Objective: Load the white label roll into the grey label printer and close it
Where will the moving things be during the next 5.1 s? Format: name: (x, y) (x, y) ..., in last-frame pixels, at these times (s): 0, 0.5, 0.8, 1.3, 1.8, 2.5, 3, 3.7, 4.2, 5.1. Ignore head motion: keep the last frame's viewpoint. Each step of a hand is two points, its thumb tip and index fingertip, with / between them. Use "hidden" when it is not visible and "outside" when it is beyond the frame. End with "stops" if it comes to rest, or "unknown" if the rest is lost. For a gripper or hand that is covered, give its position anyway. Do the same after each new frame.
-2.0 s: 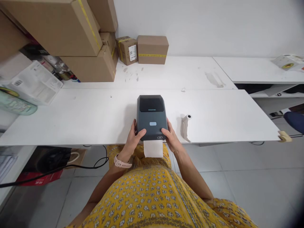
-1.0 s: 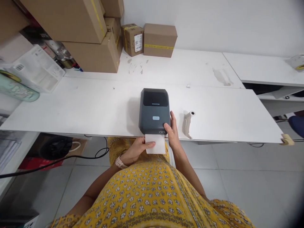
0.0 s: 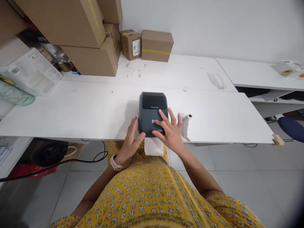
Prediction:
grey label printer: (153, 116) (153, 116) (154, 117) (154, 116) (153, 104) (153, 100) stops
large white label roll: hidden hidden hidden hidden (152, 110) (151, 110) (161, 108) (177, 112) stops
small white paper roll: (188, 119) (188, 119) (188, 119) (188, 119) (188, 119) (188, 119) (188, 119) (188, 119) (202, 118) (151, 117)
left hand: (143, 133)/(138, 118) (138, 130)/(138, 119) (141, 133)/(137, 120) (138, 133)/(137, 118) (141, 113)/(136, 105) (141, 115)/(141, 108) (141, 115)/(140, 107) (140, 115)/(141, 107) (140, 115)/(141, 108) (143, 113)/(141, 106)
right hand: (152, 133)/(154, 124) (164, 139)/(160, 118) (172, 131)/(172, 119) (172, 133)/(171, 116) (169, 57)/(182, 35) (149, 117)/(145, 102) (163, 119)/(156, 89) (190, 109)/(189, 97) (204, 115)/(192, 109) (151, 116)/(147, 115)

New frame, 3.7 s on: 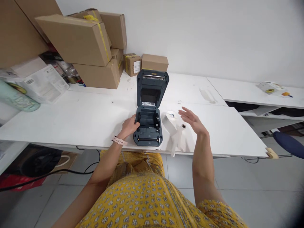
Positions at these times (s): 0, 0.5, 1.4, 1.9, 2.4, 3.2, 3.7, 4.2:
grey label printer: (149, 111) (149, 112) (147, 111) (148, 111) (148, 111) (149, 110) (148, 115) (149, 125)
small white paper roll: (182, 129) (191, 127) (147, 126) stops
left hand: (136, 123)/(138, 116) (136, 124)/(138, 117) (139, 122)/(138, 115) (140, 122)/(138, 114) (142, 125)/(141, 116) (149, 138)/(152, 132) (138, 149)/(143, 145) (143, 131)/(136, 121)
right hand: (182, 119)/(182, 109) (193, 124)/(183, 120) (146, 125)/(143, 124) (144, 135)/(143, 128) (144, 139)/(142, 116) (162, 116)/(157, 109) (174, 87)/(160, 86) (156, 132)/(164, 121)

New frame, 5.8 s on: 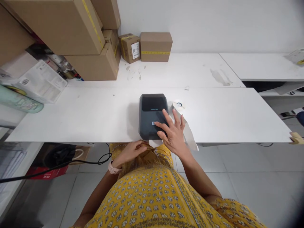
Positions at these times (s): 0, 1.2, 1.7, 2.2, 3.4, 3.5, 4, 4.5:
grey label printer: (154, 117) (154, 102) (154, 101) stops
large white label roll: (178, 108) (178, 108) (178, 108) (178, 108) (175, 99) (154, 107) (152, 112) (153, 111)
small white paper roll: (153, 118) (153, 118) (155, 119) (214, 115) (191, 114) stops
left hand: (148, 146)/(146, 147) (145, 116)/(142, 105) (141, 116)/(139, 101) (141, 115)/(141, 105) (141, 116)/(139, 103) (140, 116)/(138, 103) (140, 116)/(138, 103) (141, 115)/(140, 105)
right hand: (156, 130)/(153, 125) (150, 96)/(145, 96) (153, 121)/(146, 115) (217, 120)/(215, 105) (169, 108)/(166, 95) (158, 116)/(153, 102) (150, 119)/(145, 106) (146, 141)/(146, 125)

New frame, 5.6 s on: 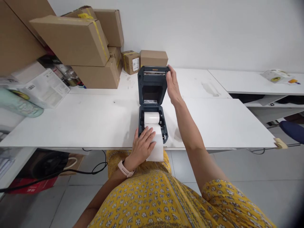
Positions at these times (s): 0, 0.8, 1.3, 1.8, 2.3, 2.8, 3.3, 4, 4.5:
grey label printer: (152, 108) (153, 109) (153, 123) (153, 122) (153, 123) (153, 122) (153, 122) (153, 123) (154, 121)
left hand: (155, 142)/(156, 133) (166, 149)/(163, 132) (136, 134)/(130, 123) (147, 130)/(143, 121) (154, 153)/(154, 161) (150, 151)/(146, 160) (141, 136)/(137, 123) (140, 137)/(137, 126) unknown
right hand: (170, 74)/(166, 64) (170, 81)/(168, 70) (163, 130)/(164, 123) (161, 131)/(166, 121) (162, 132)/(166, 120) (156, 135)/(154, 129) (157, 137)/(155, 129) (172, 135)/(171, 125) (173, 134)/(171, 120)

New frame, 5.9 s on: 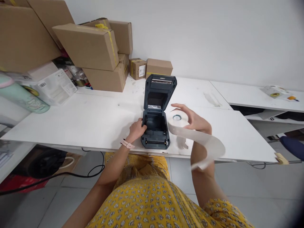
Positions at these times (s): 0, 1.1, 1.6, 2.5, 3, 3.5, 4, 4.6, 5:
grey label printer: (156, 113) (155, 113) (156, 114) (155, 114) (156, 113) (156, 113) (156, 113) (157, 128) (156, 129)
small white paper roll: (182, 141) (200, 126) (154, 127) (153, 128) (153, 129) (156, 129) (156, 129) hidden hidden
left hand: (144, 126)/(143, 120) (144, 126)/(144, 121) (144, 126)/(144, 120) (146, 126)/(144, 119) (154, 134)/(156, 134) (154, 136)/(158, 134) (162, 157)/(162, 148) (146, 137)/(137, 125) (151, 133)/(147, 125)
right hand: (178, 130)/(170, 107) (199, 127)/(192, 122) (152, 129)/(147, 123) (148, 138)/(148, 121) (149, 139)/(148, 119) (161, 149)/(161, 129) (180, 86)/(178, 75) (165, 136)/(167, 123) (164, 136)/(171, 126)

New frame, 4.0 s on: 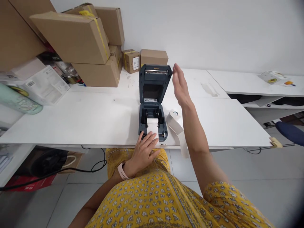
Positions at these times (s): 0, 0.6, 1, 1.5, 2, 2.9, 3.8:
grey label printer: (152, 106) (153, 121) (153, 122) (153, 121) (153, 121) (154, 119) (152, 107)
left hand: (159, 149)/(160, 140) (142, 130)/(133, 119) (147, 126)/(143, 119) (148, 144)/(150, 152) (159, 142)/(158, 153) (137, 127)/(139, 116) (145, 118)/(141, 108)
right hand: (174, 75)/(172, 64) (161, 128)/(164, 115) (161, 128)/(168, 118) (163, 129)/(168, 119) (163, 130)/(168, 119) (169, 130)/(169, 116) (149, 115)/(149, 120)

